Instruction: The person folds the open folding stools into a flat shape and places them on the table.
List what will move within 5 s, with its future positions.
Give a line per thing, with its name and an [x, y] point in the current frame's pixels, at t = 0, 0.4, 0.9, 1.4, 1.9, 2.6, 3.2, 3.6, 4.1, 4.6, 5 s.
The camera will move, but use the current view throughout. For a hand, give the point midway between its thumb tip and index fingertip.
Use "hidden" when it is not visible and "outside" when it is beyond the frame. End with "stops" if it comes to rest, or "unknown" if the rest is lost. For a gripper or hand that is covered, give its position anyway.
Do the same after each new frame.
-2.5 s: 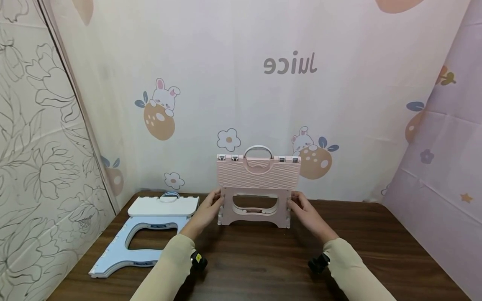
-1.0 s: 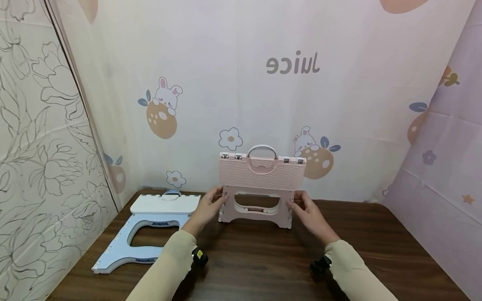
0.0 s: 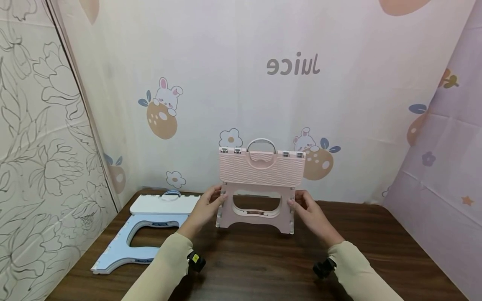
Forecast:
pink folding stool: [258, 190] [259, 191] [258, 194] [257, 199] [257, 204] [256, 210] [256, 214] [257, 216] [257, 219] [259, 221] [261, 220]
left hand: [233, 190] [233, 192] [234, 195] [233, 200] [233, 203] [232, 208] [232, 212] [233, 215] [233, 217] stops
right hand: [297, 199] [298, 200] [298, 204] [298, 208] [297, 210] [296, 217] [296, 220] [296, 222] [297, 223] [299, 225] [301, 225]

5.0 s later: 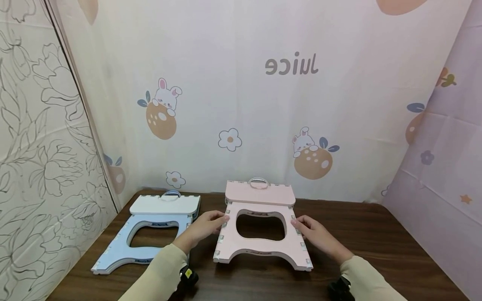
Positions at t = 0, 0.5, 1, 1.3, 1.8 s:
pink folding stool: [261, 220] [268, 222] [277, 223] [285, 224] [297, 227]
left hand: [236, 219] [241, 220] [250, 223] [257, 224] [269, 228]
right hand: [300, 224] [307, 227] [317, 227] [324, 229] [338, 232]

